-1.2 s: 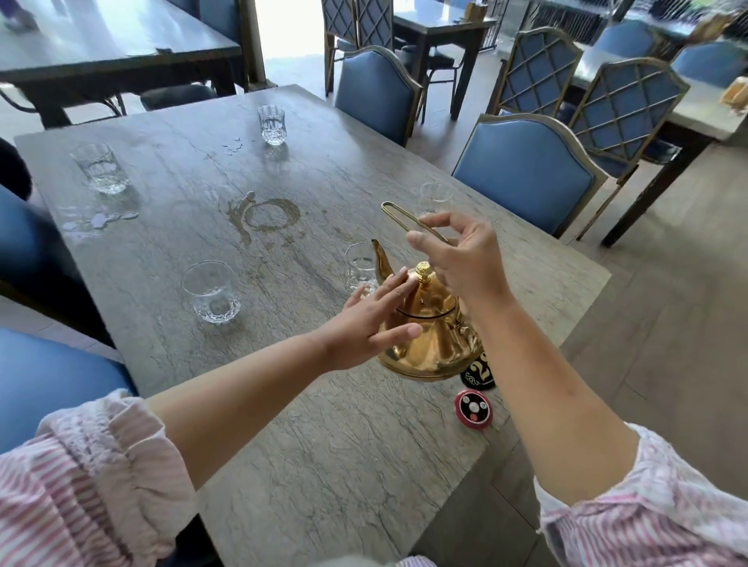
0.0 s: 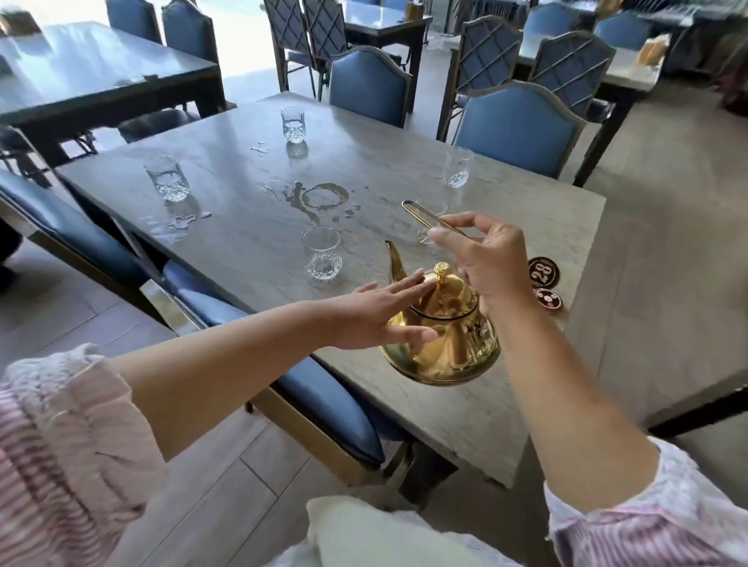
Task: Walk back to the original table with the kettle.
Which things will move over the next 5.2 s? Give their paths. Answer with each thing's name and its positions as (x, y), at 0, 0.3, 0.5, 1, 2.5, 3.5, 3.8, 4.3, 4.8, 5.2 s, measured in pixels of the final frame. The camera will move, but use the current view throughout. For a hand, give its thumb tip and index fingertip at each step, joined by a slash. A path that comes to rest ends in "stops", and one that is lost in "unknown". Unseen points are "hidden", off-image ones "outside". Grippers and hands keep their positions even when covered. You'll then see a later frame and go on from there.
golden metal kettle: (442, 327) (397, 295) (366, 282) (334, 270) (341, 240) (341, 245) (338, 235) (332, 259) (337, 270) (343, 258)
left hand: (432, 335)/(438, 276) (383, 298)/(401, 250) (343, 289)/(374, 242) (310, 283)/(346, 239) (318, 254)/(347, 214) (320, 255)/(347, 221) (319, 246)/(347, 212) (315, 267)/(343, 232) (323, 271)/(352, 237) (331, 240)/(358, 206)
right hand: (432, 224)/(441, 220) (384, 198)/(396, 198) (351, 188)/(366, 189) (306, 186)/(321, 186) (289, 171)/(303, 172) (289, 181)/(303, 181) (286, 167)/(298, 167) (292, 189)/(306, 188) (325, 181)/(341, 183) (352, 144)/(370, 150)

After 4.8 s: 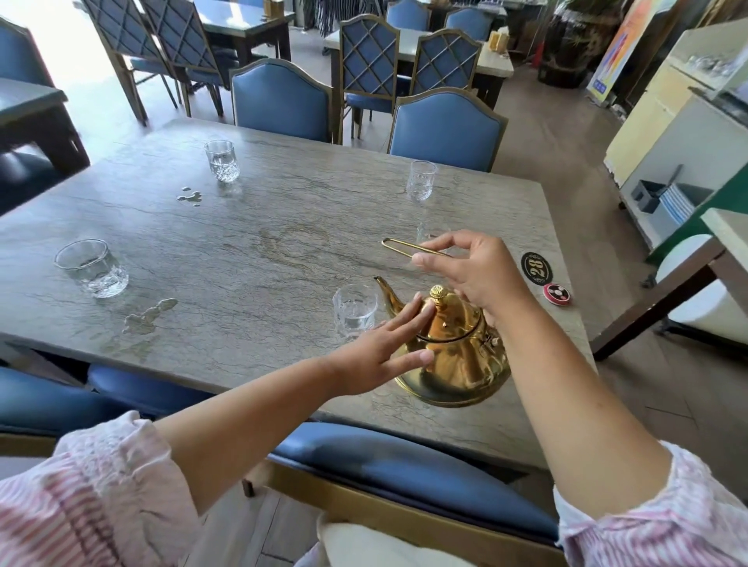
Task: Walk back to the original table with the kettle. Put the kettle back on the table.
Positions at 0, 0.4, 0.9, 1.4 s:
golden metal kettle: (451, 350) (470, 339) (354, 285) (241, 242)
left hand: (431, 354)/(434, 302) (457, 325)/(451, 273) (343, 254)/(349, 205) (241, 233)/(251, 201)
right hand: (409, 255)/(420, 250) (457, 214)/(466, 214) (352, 137)/(349, 154) (254, 157)/(241, 165)

